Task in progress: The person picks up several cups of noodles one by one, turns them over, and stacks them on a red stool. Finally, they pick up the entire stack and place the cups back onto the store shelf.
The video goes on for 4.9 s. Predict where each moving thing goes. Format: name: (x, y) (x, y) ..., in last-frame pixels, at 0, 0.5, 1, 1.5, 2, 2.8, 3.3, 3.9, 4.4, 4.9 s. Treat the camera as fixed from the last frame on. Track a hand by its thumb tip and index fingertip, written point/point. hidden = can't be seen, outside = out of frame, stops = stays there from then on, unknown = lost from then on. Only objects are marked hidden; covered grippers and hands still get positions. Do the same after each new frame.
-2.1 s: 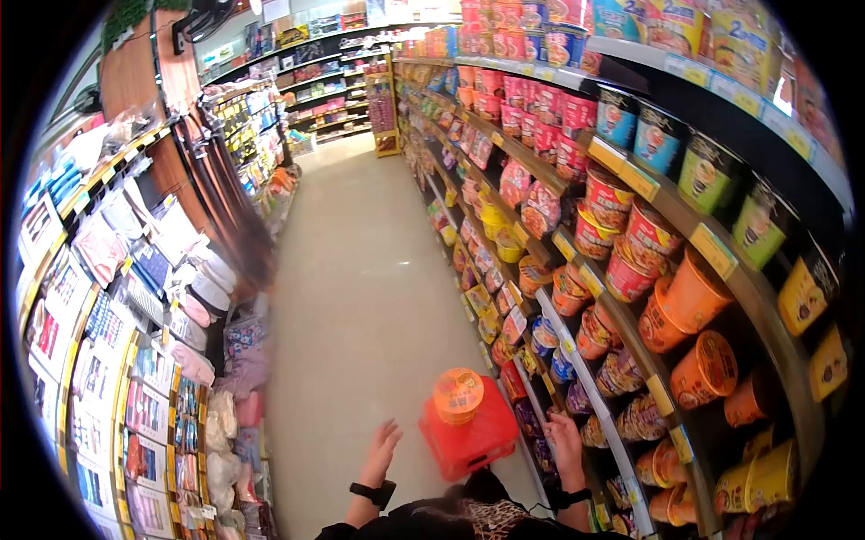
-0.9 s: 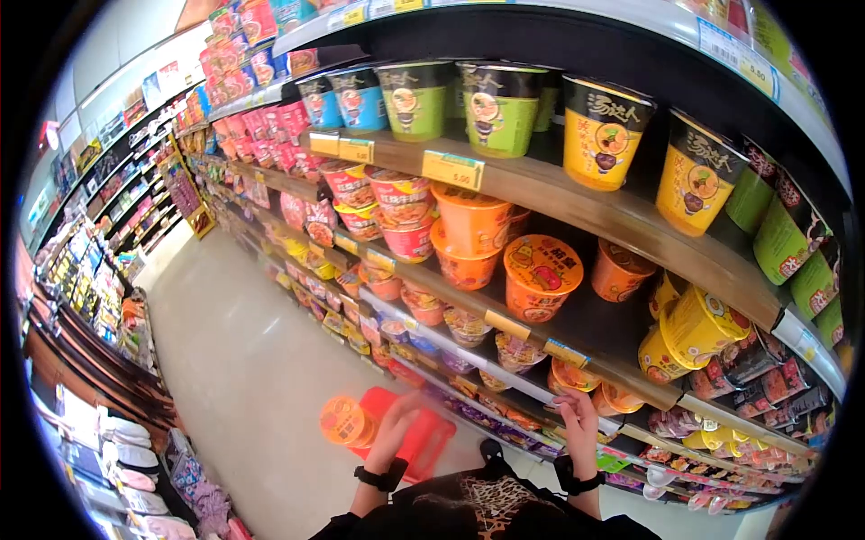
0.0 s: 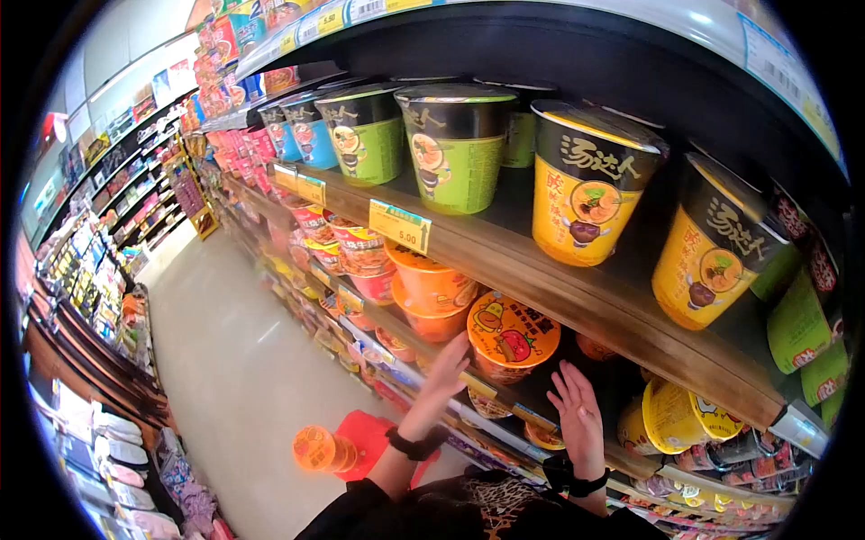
orange noodle cup: (512, 337) (526, 348) (466, 390) (342, 445) (281, 487) (240, 478) (269, 440) (298, 434) stops
left hand: (468, 382)/(464, 334) (495, 407)/(476, 341) (439, 467)/(401, 390) (331, 521)/(281, 456) outside/(226, 494) (234, 528)/(198, 486) (262, 466)/(238, 443) (291, 454)/(283, 442) (285, 458)/(276, 451) (281, 478)/(266, 464)
right hand: (583, 403)/(571, 365) (568, 401)/(573, 355) (508, 450)/(512, 379) (380, 518)/(384, 435) outside/(320, 479) (264, 522)/(265, 462) (282, 441)/(282, 419) (304, 425)/(306, 414) (304, 430)/(310, 417) (332, 443)/(339, 424)

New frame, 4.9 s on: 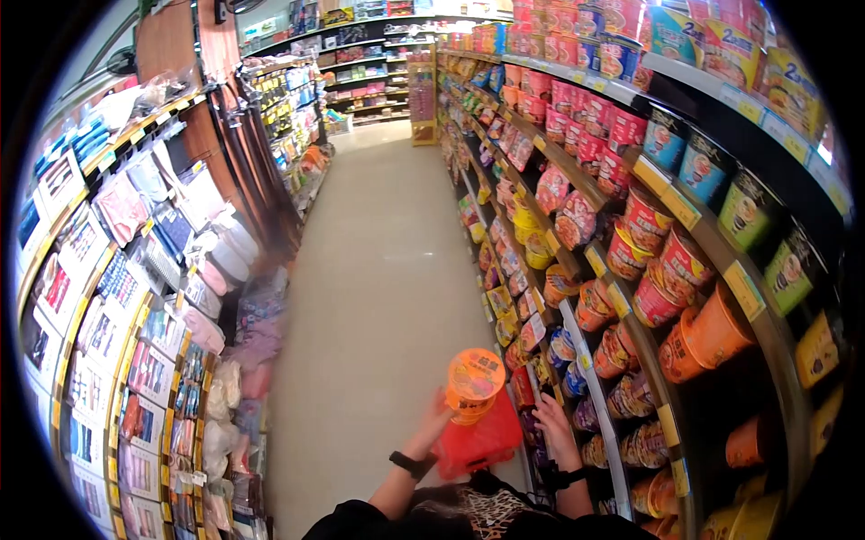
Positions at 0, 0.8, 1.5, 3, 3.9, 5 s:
orange noodle cup: (749, 441) (749, 441) (749, 441) (732, 423) (609, 423) (489, 384)
left hand: (458, 407)/(441, 384) (527, 445)/(530, 424) (735, 441)/(739, 437) (736, 415)/(735, 388) (566, 473)/(566, 399) (441, 424)/(429, 371)
right hand: (541, 408)/(544, 394) (607, 488)/(615, 473) (742, 504)/(749, 484) (746, 461)/(753, 441) (660, 473)/(671, 422) (539, 443)/(552, 377)

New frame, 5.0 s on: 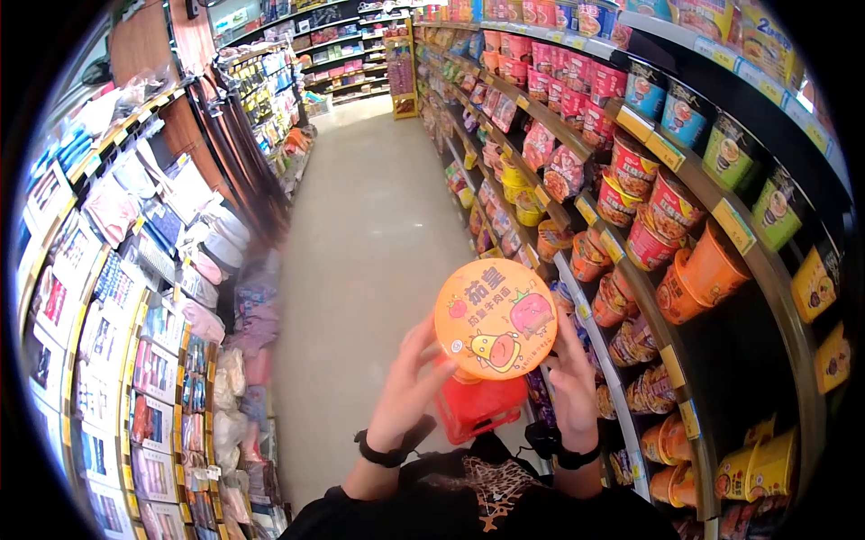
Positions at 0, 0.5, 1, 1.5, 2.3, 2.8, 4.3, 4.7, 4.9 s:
orange noodle cup: (495, 321) (480, 317) (476, 311) (475, 311) (468, 308) stops
orange noodle cup: (715, 265) (715, 265) (715, 265) (715, 265) (715, 265) (715, 265) (715, 273) (712, 285) (694, 281)
left hand: (452, 363)/(435, 311) (464, 329)/(450, 302) (469, 319)/(452, 300) (469, 325)/(451, 310) (478, 362)/(467, 341) (558, 362)/(556, 340) (702, 289)/(695, 245) (684, 315)/(687, 260) (665, 322)/(663, 262)
right hand: (552, 369)/(556, 307) (514, 326)/(509, 306) (509, 316)/(504, 298) (512, 324)/(508, 307) (547, 376)/(547, 360) (620, 390)/(621, 371) (721, 323)/(730, 301) (716, 334)/(724, 310) (695, 340)/(708, 310)

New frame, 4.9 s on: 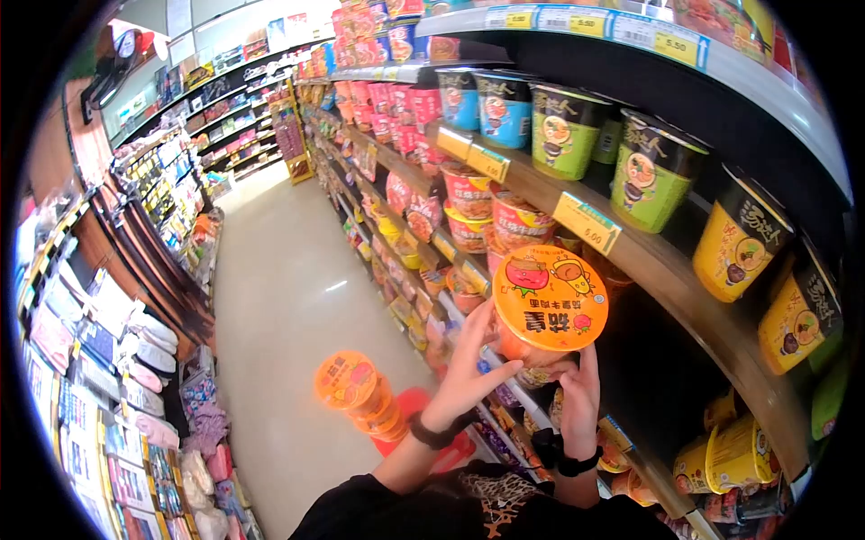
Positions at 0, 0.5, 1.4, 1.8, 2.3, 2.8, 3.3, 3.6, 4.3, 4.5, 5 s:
orange noodle cup: (547, 305) (396, 377) (343, 420) (334, 382) (341, 365) (344, 363) (341, 360) (341, 362) (333, 362) stops
left hand: (515, 365)/(493, 300) (369, 452)/(316, 384) (313, 483)/(269, 429) (311, 440)/(279, 396) (325, 398)/(304, 367) (334, 401)/(313, 371) (339, 401)/(312, 370) (343, 402)/(318, 373) (331, 420)/(299, 387) (330, 429)/(299, 394) (350, 448)/(321, 409)
right hand: (559, 376)/(580, 329) (428, 447)/(445, 385) (362, 492)/(384, 424) (354, 434)/(369, 383) (362, 393)/(370, 359) (364, 390)/(370, 358) (358, 388)/(361, 360) (357, 390)/(362, 362) (354, 403)/(366, 369) (355, 412)/(368, 377) (373, 433)/(395, 402)

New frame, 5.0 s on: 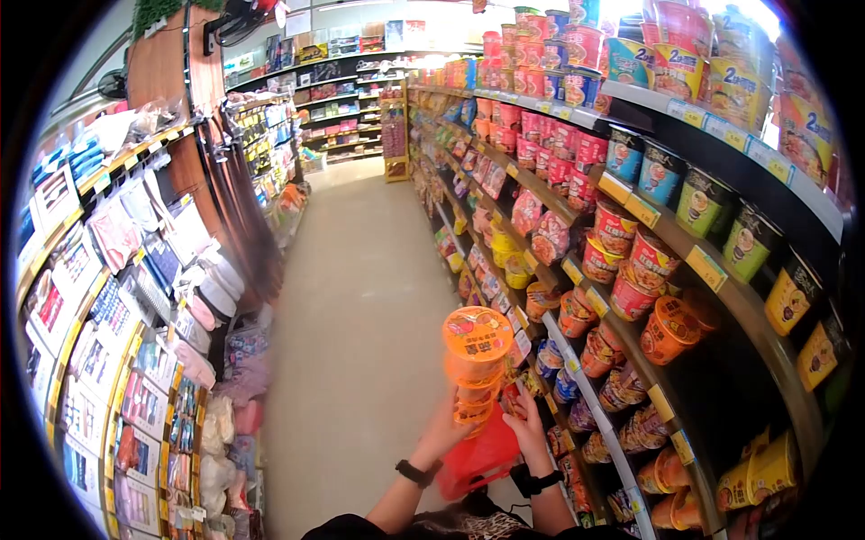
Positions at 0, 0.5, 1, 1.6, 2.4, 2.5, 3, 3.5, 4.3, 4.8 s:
orange noodle cup: (670, 331) (670, 331) (670, 331) (670, 331) (672, 328) (675, 328) (671, 329) (596, 336) (490, 369) (489, 335)
left hand: (478, 423)/(454, 383) (521, 428)/(507, 388) (571, 432)/(568, 394) (623, 393)/(623, 358) (666, 321)/(662, 305) (664, 326)/(661, 306) (656, 345)/(650, 308) (587, 377)/(559, 321) (466, 417)/(431, 364) (468, 379)/(439, 340)
right hand: (505, 412)/(524, 388) (545, 421)/(569, 399) (595, 429)/(618, 412) (661, 396)/(680, 376) (692, 366)/(696, 347) (691, 366)/(696, 347) (685, 370)/(700, 344) (613, 389)/(634, 344) (520, 441)/(532, 387) (514, 405)/(535, 351)

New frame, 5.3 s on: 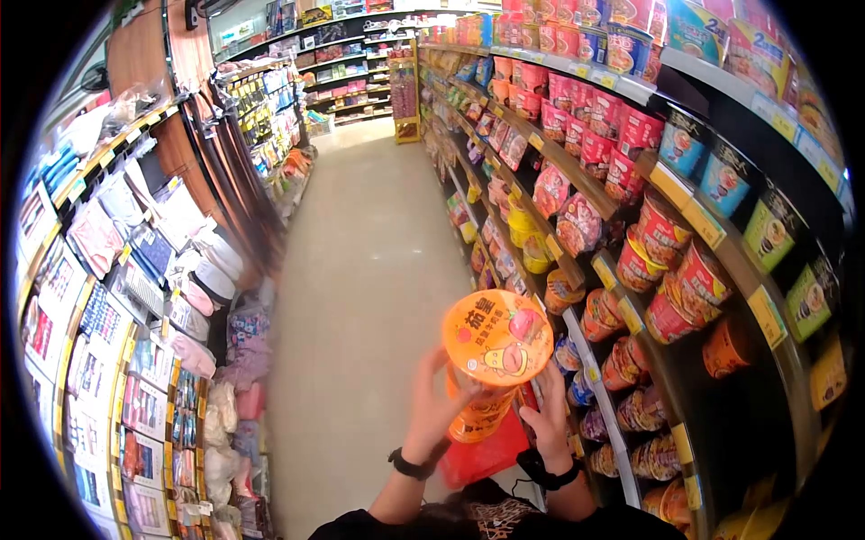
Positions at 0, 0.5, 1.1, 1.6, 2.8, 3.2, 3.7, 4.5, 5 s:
left hand: (476, 389)/(444, 344) (498, 405)/(463, 352) (497, 402)/(463, 353) (490, 429)/(448, 375) (609, 491)/(604, 449) (640, 475)/(642, 432) (576, 458)/(559, 420) (442, 441)/(416, 408) (494, 436)/(460, 390)
right hand: (520, 405)/(544, 355) (499, 399)/(524, 361) (506, 406)/(532, 364) (528, 443)/(565, 396) (637, 531)/(676, 507) (662, 516)/(698, 492) (638, 495)/(676, 459) (523, 404)/(541, 357) (537, 424)/(544, 389)

